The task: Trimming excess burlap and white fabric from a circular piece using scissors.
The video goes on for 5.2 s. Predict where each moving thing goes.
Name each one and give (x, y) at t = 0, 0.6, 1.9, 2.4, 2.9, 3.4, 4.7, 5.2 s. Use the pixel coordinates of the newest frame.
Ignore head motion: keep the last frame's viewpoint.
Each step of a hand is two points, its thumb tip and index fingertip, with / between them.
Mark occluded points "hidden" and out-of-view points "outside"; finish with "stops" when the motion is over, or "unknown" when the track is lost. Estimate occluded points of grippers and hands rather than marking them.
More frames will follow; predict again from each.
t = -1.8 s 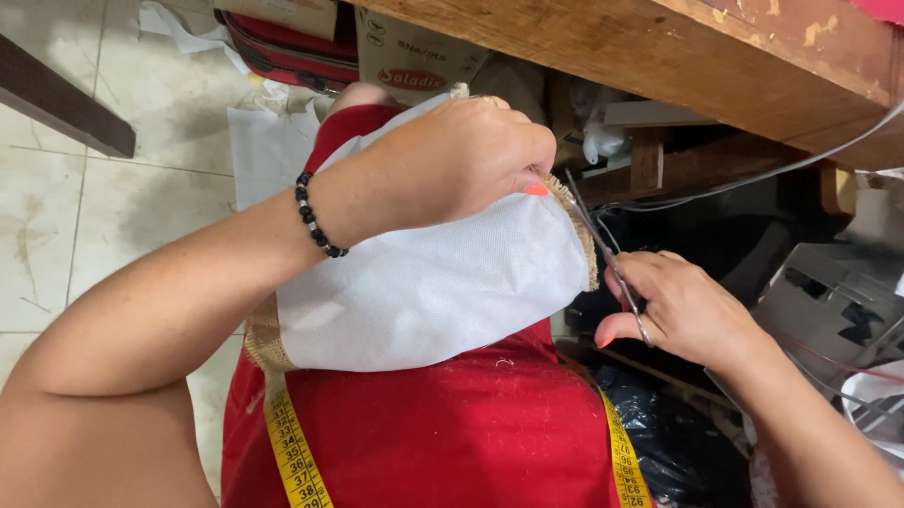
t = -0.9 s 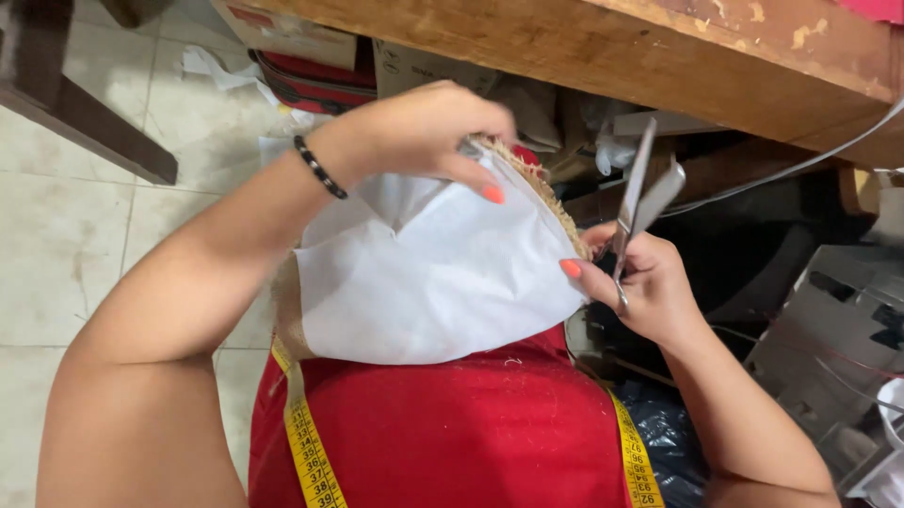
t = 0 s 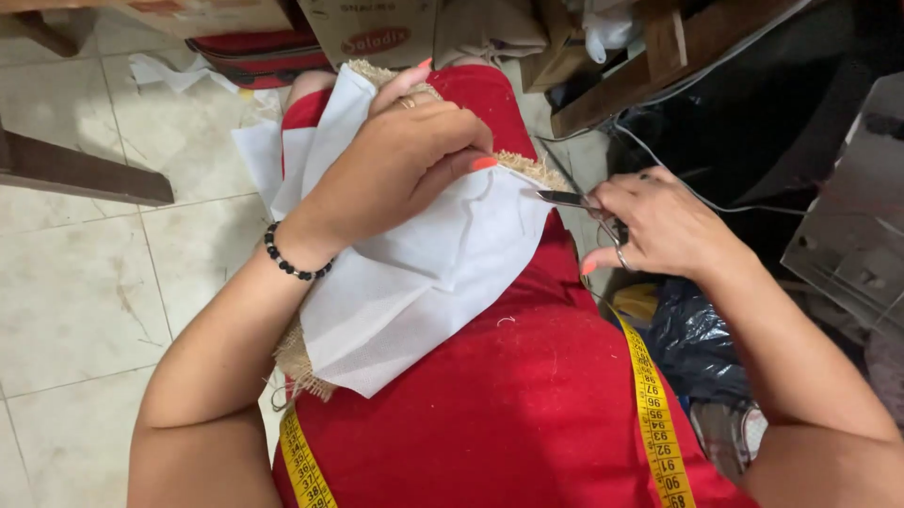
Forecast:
white fabric and burlap piece: (417, 240) (409, 241) (407, 244) (404, 246) stops
metal scissors: (593, 209) (581, 204) (577, 201) (567, 198) (577, 190) (572, 188) (618, 173) (578, 167)
left hand: (491, 157)/(476, 159) (469, 155)/(461, 162) (472, 169)/(454, 158) (470, 169)/(457, 174) (476, 170)/(464, 175) (485, 173)/(473, 176) (516, 118)/(477, 133) (498, 78)/(484, 96)
right hand: (587, 276)/(597, 214) (579, 262)/(607, 224) (579, 263)/(606, 224) (571, 267)/(598, 218) (590, 268)/(607, 208) (579, 256)/(604, 207) (614, 255)/(615, 212) (587, 249)/(627, 187)

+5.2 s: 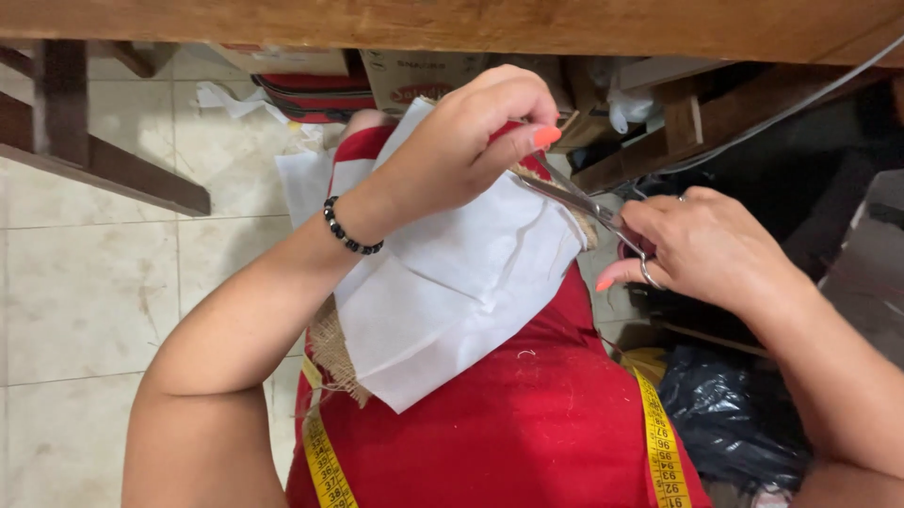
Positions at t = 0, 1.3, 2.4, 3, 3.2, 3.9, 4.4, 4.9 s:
white fabric and burlap piece: (445, 261) (446, 276) (458, 260) (458, 257) (457, 255) (441, 243) (469, 249) (474, 237)
metal scissors: (602, 216) (662, 232) (667, 243) (602, 266) (598, 261) (629, 192) (665, 161) (690, 160)
left hand: (549, 128)/(534, 142) (552, 215)/(547, 241) (567, 199)/(573, 221) (588, 204)/(589, 214) (601, 186)/(606, 201) (457, 144)/(441, 135) (546, 185)/(546, 171) (523, 171)/(513, 155)
right hand: (605, 291)/(645, 238) (577, 257)/(600, 241) (627, 292)/(641, 264) (582, 307)/(602, 274) (577, 297)/(604, 277) (566, 216)/(578, 200) (561, 201)/(592, 170) (607, 181)/(645, 178)

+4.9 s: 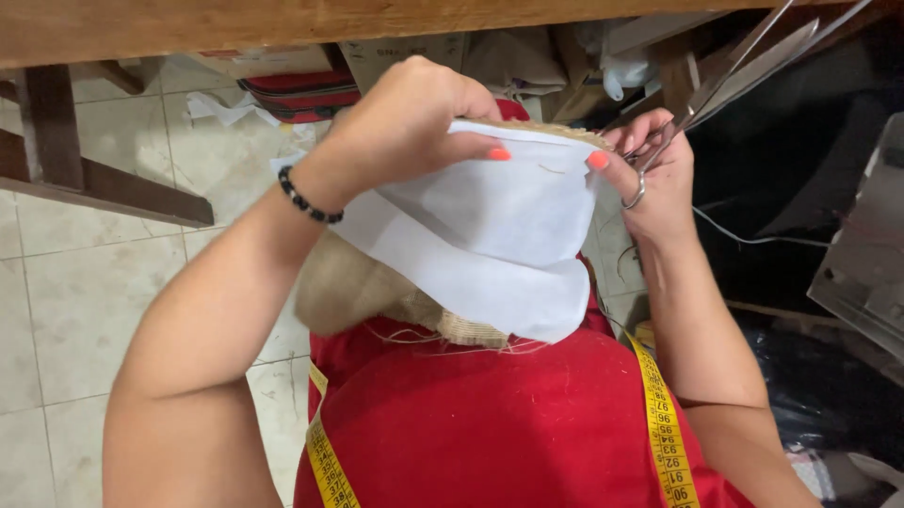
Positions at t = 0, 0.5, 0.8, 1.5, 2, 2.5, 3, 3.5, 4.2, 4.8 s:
white fabric and burlap piece: (459, 226) (450, 225) (444, 223) (455, 202) (448, 194) (438, 215) (474, 178) (449, 172) (459, 161) (450, 164)
metal scissors: (678, 124) (634, 108) (675, 175) (613, 237) (625, 183) (626, 165) (702, 232) (641, 96) (691, 189) (643, 255)
left hand: (501, 153)/(491, 137) (501, 118)/(508, 125) (501, 163)/(493, 142) (493, 196)/(490, 210) (504, 291)/(476, 241) (387, 132)/(403, 135) (473, 171)/(488, 151) (461, 154)/(477, 87) (549, 193)/(552, 138) (534, 151)/(539, 167)
right hand: (592, 155)/(632, 147) (567, 147)/(602, 142) (596, 188)/(632, 188) (612, 301)/(633, 239) (626, 273)/(619, 215) (551, 218)/(579, 202) (598, 266)/(637, 238) (577, 126)/(610, 122) (625, 238)/(652, 214) (645, 314)/(613, 294)

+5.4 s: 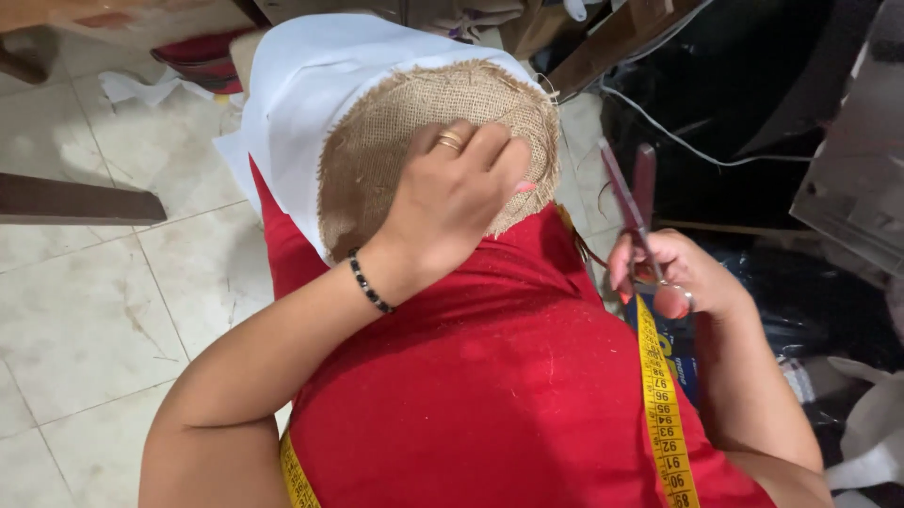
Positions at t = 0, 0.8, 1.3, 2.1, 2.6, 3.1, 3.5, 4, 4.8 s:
metal scissors: (638, 237) (587, 243) (581, 237) (620, 133) (602, 79) (616, 83) (575, 218) (571, 195) (579, 147)
left hand: (536, 177)/(500, 176) (536, 173)/(508, 178) (540, 167)/(515, 176) (503, 108)/(506, 123) (501, 92)/(507, 116) (498, 122)/(499, 133) (495, 92)/(492, 110) (493, 128)/(495, 146) (378, 106)/(378, 97)
right hand: (680, 308)/(618, 288) (624, 309)/(599, 292) (576, 273)/(589, 283) (571, 190)/(573, 167) (541, 128)/(546, 119) (552, 126)/(554, 132) (612, 272)/(592, 277) (571, 255)/(587, 249) (545, 216)/(595, 174)

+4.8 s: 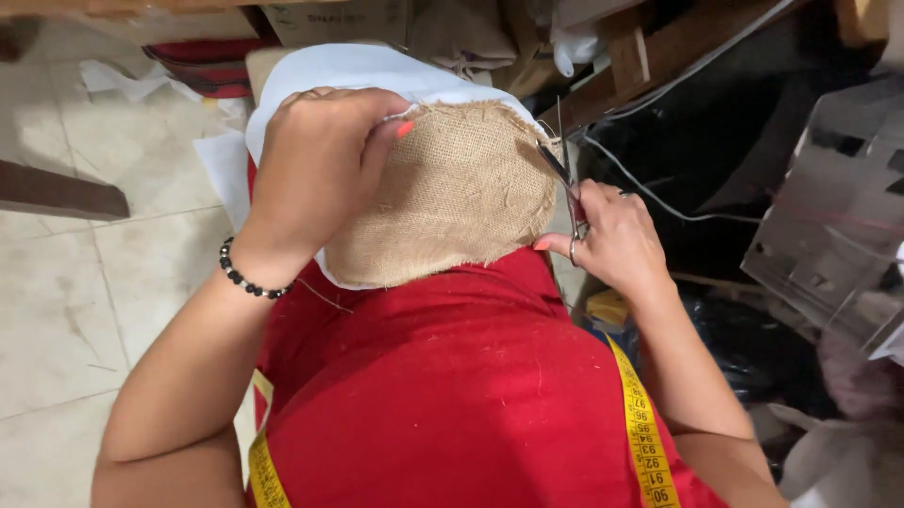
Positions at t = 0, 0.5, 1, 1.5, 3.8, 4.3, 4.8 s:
white fabric and burlap piece: (417, 162) (404, 171) (399, 173) (382, 181) (418, 139) (446, 161) (452, 171)
metal scissors: (571, 188) (571, 179) (598, 158) (568, 120) hidden hidden hidden
left hand: (403, 127)/(403, 119) (411, 124)/(383, 144) (415, 126)/(386, 142) (413, 122)/(432, 106) unknown
right hand: (535, 247)/(582, 214) (543, 241)/(589, 221) (572, 231)/(603, 193) (570, 191)/(605, 121) (540, 172)/(524, 164) (605, 14)/(612, 71) outside/(667, 70)

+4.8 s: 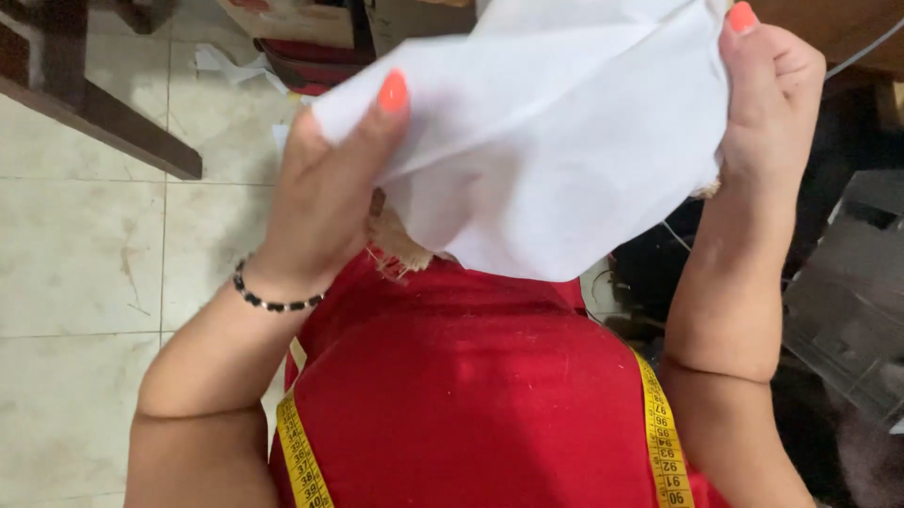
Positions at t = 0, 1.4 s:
white fabric and burlap piece: (544, 141) (542, 192)
left hand: (396, 89)/(448, 83) (617, 123)/(588, 139)
right hand: (737, 21)/(732, 100) (585, 225)/(673, 82)

